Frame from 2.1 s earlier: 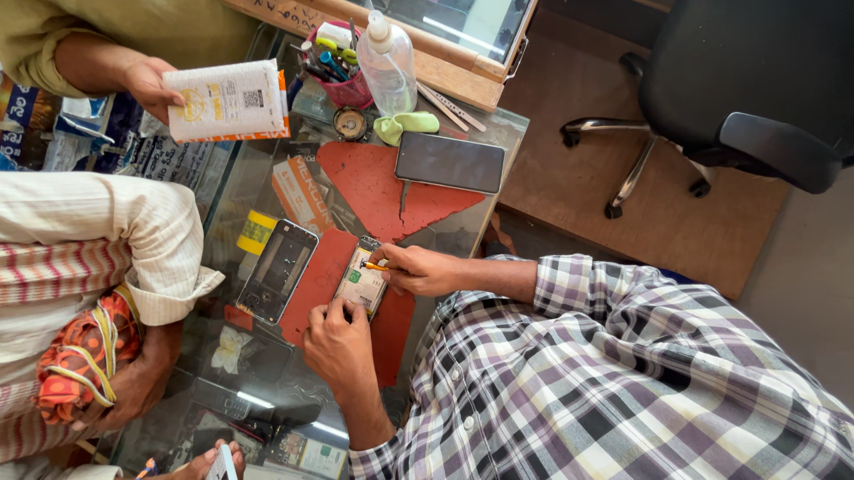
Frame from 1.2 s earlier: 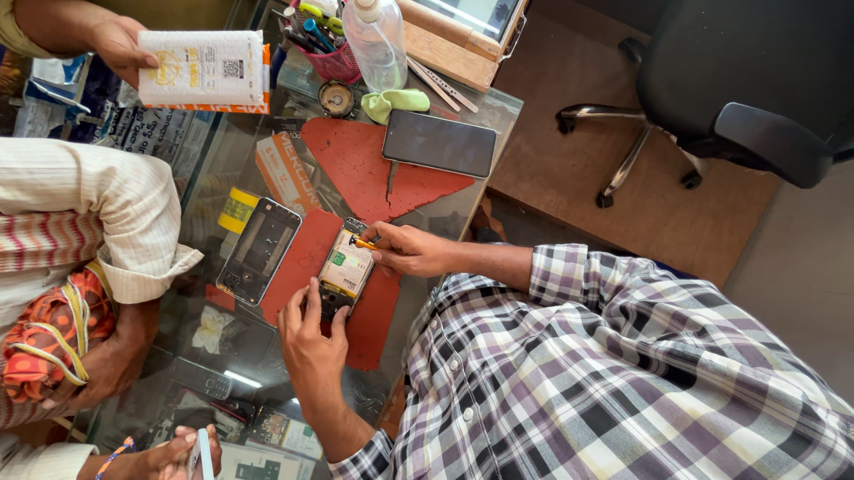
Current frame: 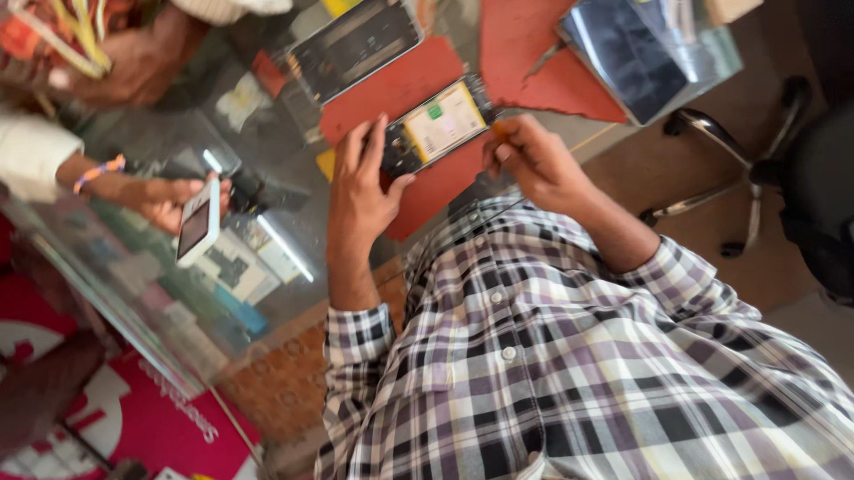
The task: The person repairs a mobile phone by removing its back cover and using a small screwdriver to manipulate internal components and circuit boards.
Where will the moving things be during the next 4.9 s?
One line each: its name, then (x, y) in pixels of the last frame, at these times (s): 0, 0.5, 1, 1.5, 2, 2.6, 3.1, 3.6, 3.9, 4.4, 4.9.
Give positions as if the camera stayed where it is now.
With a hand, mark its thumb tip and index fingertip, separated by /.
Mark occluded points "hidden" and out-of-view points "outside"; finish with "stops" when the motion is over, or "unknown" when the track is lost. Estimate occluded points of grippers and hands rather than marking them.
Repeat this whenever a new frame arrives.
opened phone with exposed battery: (436, 127) (440, 126) (447, 127) (450, 128) (450, 130) (459, 129) (458, 128) (459, 129) (458, 130) (456, 127) (458, 120)
small orange screwdriver: (500, 131) (453, 129) (431, 149) (444, 138) (456, 127) (447, 149) (435, 157) (422, 167) hidden hidden hidden
left hand: (411, 178)/(381, 115) (413, 188)/(379, 118) (419, 189)/(385, 122) (422, 189)/(386, 123) (415, 141)/(404, 123) (412, 133)/(406, 123) (412, 135)/(403, 122) stops
right hand: (502, 149)/(498, 142) (441, 155)/(468, 103) (433, 167)/(449, 139) (429, 187)/(422, 174) (450, 143)/(471, 98) (442, 167)/(460, 134) (439, 190)/(425, 186) (436, 176)/(428, 156) (440, 189)/(421, 178) (439, 205)/(405, 210) (428, 194)/(401, 192)

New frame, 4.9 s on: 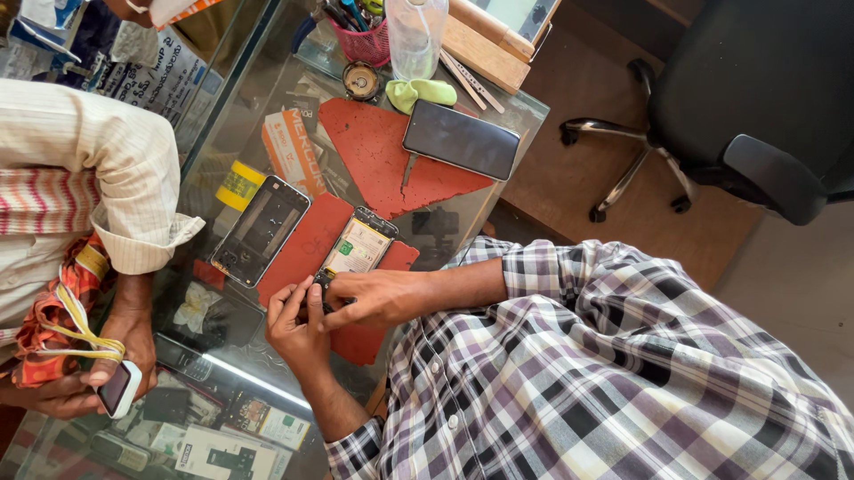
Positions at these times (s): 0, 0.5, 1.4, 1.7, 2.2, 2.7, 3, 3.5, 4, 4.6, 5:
opened phone with exposed battery: (354, 253) (359, 254) (346, 273) (347, 274) (352, 265) (349, 269) (336, 276) (336, 276) (336, 276) (328, 275) (353, 263)
small orange screwdriver: hidden hidden (341, 250) (341, 252) (393, 172) (393, 150) (381, 172) (356, 223) (445, 134) (416, 147) (366, 255)
white and orange packet: hidden hidden (264, 263) (264, 263) (316, 216) (352, 202) (331, 237) (273, 365) (219, 433) (197, 446) (197, 446)
smartphone with dark screen: (460, 139) (460, 139) (460, 139) (460, 139) (460, 139) (460, 139) (460, 139) (460, 139) (454, 142) (423, 151) (429, 160)
left hand: (316, 285)/(305, 277) (319, 284)/(314, 287) (336, 296)/(310, 297) (337, 293)/(311, 295) (321, 294)/(302, 290) (315, 298)/(303, 296) (384, 311)/(331, 285) (323, 357)/(292, 348) (239, 449)/(197, 444) (351, 310)/(289, 282) (355, 290)/(321, 248)
right hand: (349, 321)/(319, 333) (362, 319)/(335, 330) (352, 262)/(334, 222) (352, 262)/(333, 223) (392, 205)/(396, 165) (396, 200)/(401, 134) (377, 225)/(384, 172) (371, 236)/(356, 223) (438, 177)/(452, 129) (417, 197)/(415, 147) (387, 277)/(337, 234)

